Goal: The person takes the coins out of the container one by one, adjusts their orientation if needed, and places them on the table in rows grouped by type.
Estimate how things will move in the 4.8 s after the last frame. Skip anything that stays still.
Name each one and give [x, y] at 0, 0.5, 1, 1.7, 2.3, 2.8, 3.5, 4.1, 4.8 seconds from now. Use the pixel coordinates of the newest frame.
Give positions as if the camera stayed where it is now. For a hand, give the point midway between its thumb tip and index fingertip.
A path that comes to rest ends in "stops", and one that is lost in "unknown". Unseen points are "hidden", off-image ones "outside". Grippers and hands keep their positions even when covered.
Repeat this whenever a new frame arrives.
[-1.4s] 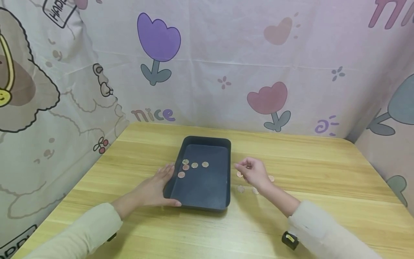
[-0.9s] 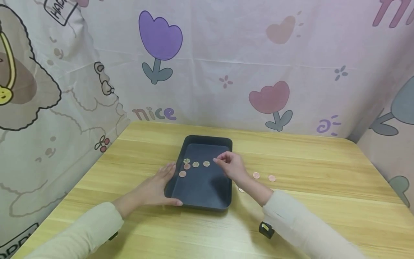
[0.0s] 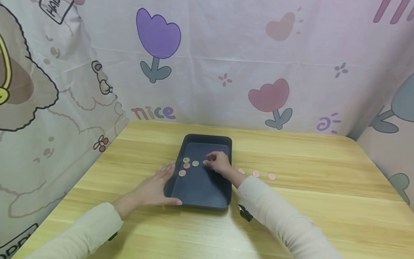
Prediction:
gold coin: [205, 163] [205, 163] [206, 164] [210, 158] [226, 164] [244, 173] [268, 185] [273, 191] [273, 191]
right hand: [201, 161] [201, 162] [202, 165] [208, 159] [225, 165] [243, 176] [268, 189] [273, 194] [265, 179]

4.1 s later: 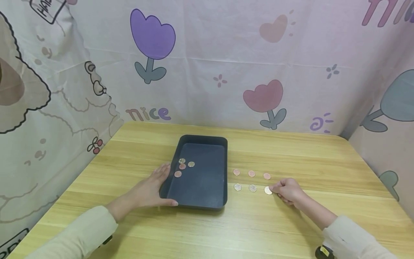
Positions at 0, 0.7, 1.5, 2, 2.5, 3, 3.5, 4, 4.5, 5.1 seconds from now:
copper coin: [178, 174] [178, 174] [178, 174] [178, 174] [178, 174] [177, 174] [179, 176] [183, 177] [189, 175] [205, 173]
right hand: [268, 193] [260, 179] [210, 164] [187, 166] [175, 170] [171, 174] [174, 177] [180, 177] [187, 176] [204, 174]

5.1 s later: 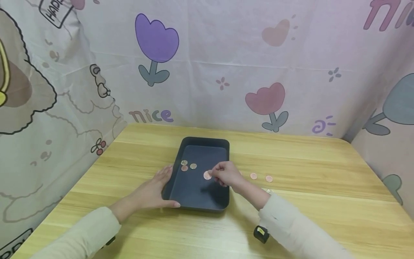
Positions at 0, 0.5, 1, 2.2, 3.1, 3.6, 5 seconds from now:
copper coin: [208, 175] [223, 174] [241, 173] [283, 179] stops
right hand: [206, 176] [222, 177] [241, 176] [283, 183] [287, 183] [274, 169] [203, 159]

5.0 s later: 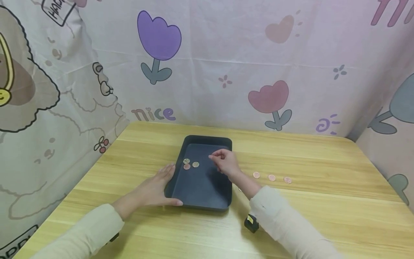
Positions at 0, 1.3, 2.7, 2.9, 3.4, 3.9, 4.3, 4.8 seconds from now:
gold coin: [195, 165] [195, 167] [201, 167] [208, 166] [224, 165] [244, 171] [261, 177] [278, 186]
right hand: [206, 158] [189, 167] [199, 167] [206, 166] [223, 167] [243, 174] [261, 180] [279, 190]

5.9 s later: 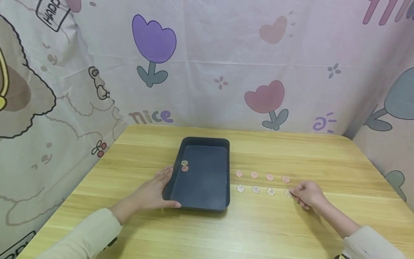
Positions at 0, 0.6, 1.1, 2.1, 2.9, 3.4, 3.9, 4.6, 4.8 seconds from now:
right hand: [291, 197] [276, 181] [248, 176] [205, 169] [186, 164] [180, 165] [179, 169] [179, 172] [180, 176]

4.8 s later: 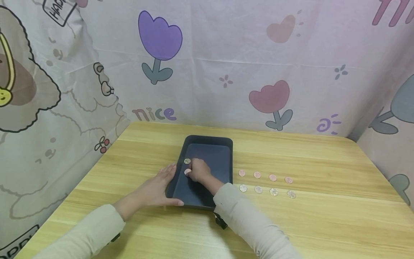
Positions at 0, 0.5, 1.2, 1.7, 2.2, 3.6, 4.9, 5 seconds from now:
copper coin: [188, 172] [195, 173] [214, 167] [236, 167] [256, 169] [303, 182] hidden hidden
right hand: [183, 174] [192, 173] [213, 169] [235, 169] [256, 172] [305, 186] [280, 166] [275, 164]

